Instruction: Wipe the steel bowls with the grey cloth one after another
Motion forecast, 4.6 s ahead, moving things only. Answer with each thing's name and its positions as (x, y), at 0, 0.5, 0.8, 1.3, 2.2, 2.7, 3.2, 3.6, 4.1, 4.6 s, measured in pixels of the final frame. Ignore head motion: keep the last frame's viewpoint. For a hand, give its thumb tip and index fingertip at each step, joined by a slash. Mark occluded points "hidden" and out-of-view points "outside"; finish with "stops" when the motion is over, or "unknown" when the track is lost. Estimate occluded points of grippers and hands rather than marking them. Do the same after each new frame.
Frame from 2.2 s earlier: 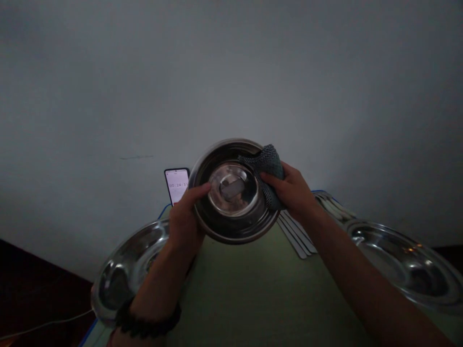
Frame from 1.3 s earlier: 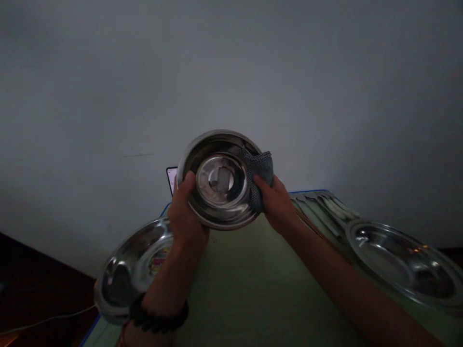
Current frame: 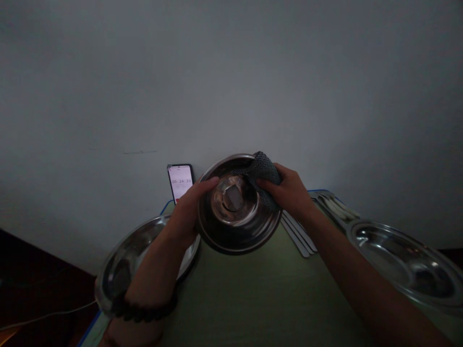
small steel bowl: (239, 203) (229, 184) (234, 182) (245, 192) (238, 188) (237, 207) (223, 169) (234, 208) (231, 195) (232, 172)
grey cloth: (265, 174) (261, 182) (261, 182) (268, 173) (264, 174) (261, 173) (255, 177) (257, 179) (261, 166) (259, 180)
left hand: (220, 180)/(226, 189) (206, 177)/(207, 170) (213, 162)/(218, 157) (232, 171)/(233, 158) (224, 173)/(224, 162) (230, 171)/(236, 166) unknown
right hand: (259, 181)/(256, 173) (257, 177)/(253, 177) (256, 180)/(255, 176) (258, 176)/(266, 171) (254, 172)/(262, 167) (250, 175)/(257, 168) (251, 172)/(250, 170) (253, 181)/(252, 178) (255, 168)/(256, 168) (253, 179)/(253, 174)

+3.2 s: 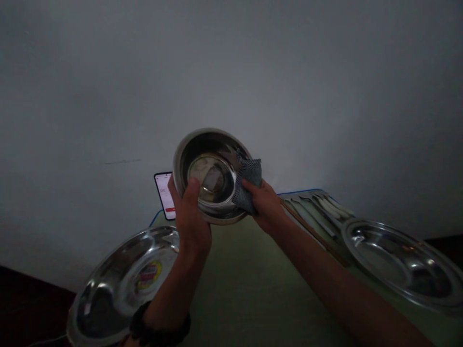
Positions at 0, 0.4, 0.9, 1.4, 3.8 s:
small steel bowl: (213, 176) (225, 219) (221, 206) (223, 179) (224, 195)
grey cloth: (247, 183) (249, 185) (253, 172) (252, 186) (259, 173)
right hand: (243, 178)/(243, 176) (245, 188)/(244, 184) (247, 174)/(248, 174) (246, 184)/(246, 180) (251, 175)/(251, 170)

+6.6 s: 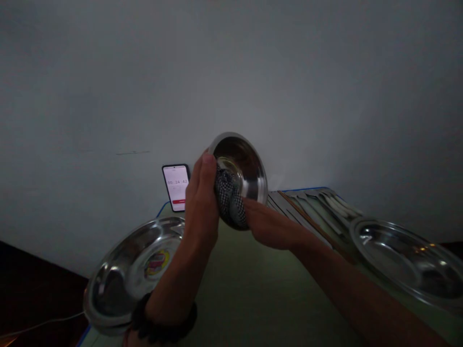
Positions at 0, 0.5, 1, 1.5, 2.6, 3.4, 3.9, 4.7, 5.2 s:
small steel bowl: hidden hidden (254, 188) (221, 175) (251, 198) (228, 165) (235, 212) (235, 165) (247, 204)
grey cloth: (231, 198) (249, 186) (235, 193) (237, 213) (263, 179) (258, 178) (254, 179) (258, 186) (264, 168)
right hand: (228, 217)/(192, 209) (238, 204)/(238, 186) (234, 194)/(215, 175) (233, 219)/(216, 220) (264, 181)/(276, 143) (258, 167)/(253, 170) (258, 182)/(252, 180) (255, 175)/(252, 175) (269, 173)/(263, 168)

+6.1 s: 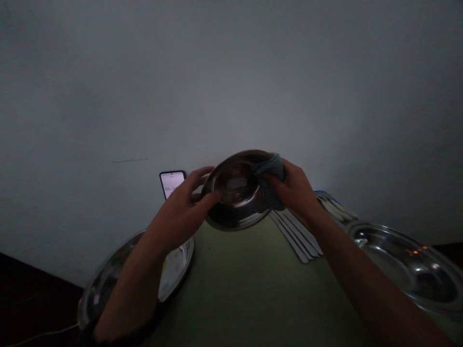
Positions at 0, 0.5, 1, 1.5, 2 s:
small steel bowl: (239, 190) (243, 225) (229, 171) (244, 222) (228, 170)
grey cloth: (271, 176) (255, 180) (257, 185) (259, 177) (257, 186)
left hand: (224, 191)/(220, 172) (233, 216)/(246, 189) (215, 182)/(206, 161) (231, 200)/(240, 190) (212, 172)/(213, 159)
right hand: (264, 173)/(262, 168) (254, 186)/(254, 177) (255, 176)/(254, 172) (252, 182)/(259, 175) (254, 176)/(254, 173)

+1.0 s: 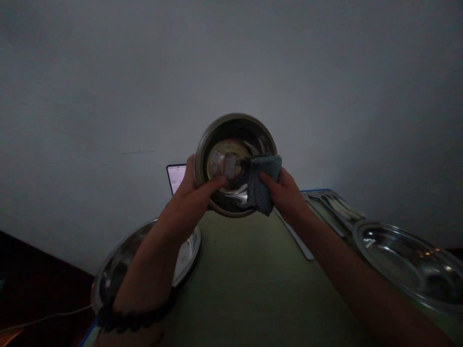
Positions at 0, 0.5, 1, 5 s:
small steel bowl: (236, 165) (251, 216) (235, 164) hidden
grey cloth: (263, 180) (266, 172) (264, 181) (226, 195)
left hand: (223, 176)/(214, 155) (239, 193)/(247, 184) (221, 165)/(221, 153) unknown
right hand: (261, 171)/(260, 167) (259, 177)/(267, 170) (261, 172)/(261, 168) (236, 199)/(227, 222)

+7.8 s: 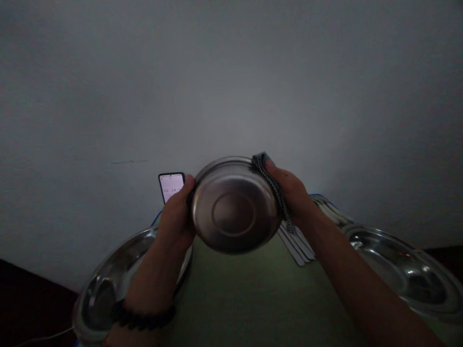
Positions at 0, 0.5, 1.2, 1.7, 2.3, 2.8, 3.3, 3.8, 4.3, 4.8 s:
small steel bowl: (237, 204) (244, 243) (244, 231) (228, 199) (241, 231) (230, 196) (242, 216) (238, 232) (235, 194) (241, 216)
grey cloth: (269, 177) (259, 197) (264, 183) (268, 187) (258, 183) (273, 178) (260, 165) (253, 186) (277, 194) (261, 170)
left hand: (197, 177)/(206, 187) (229, 194)/(233, 211) (215, 186)/(221, 201) (185, 176)/(196, 179) (210, 184)/(218, 200) (187, 175)/(197, 182) (208, 182)/(214, 193) (216, 186)/(218, 201) (196, 182)/(214, 177) (204, 186)/(212, 198)
right hand: (263, 162)/(252, 179) (248, 190)/(248, 206) (258, 174)/(251, 191) (265, 162)/(250, 173) (257, 175)/(247, 185) (267, 160)/(251, 169) (260, 172)/(249, 183) (252, 178)/(240, 189) (267, 168)/(258, 173) (261, 170)/(251, 179)

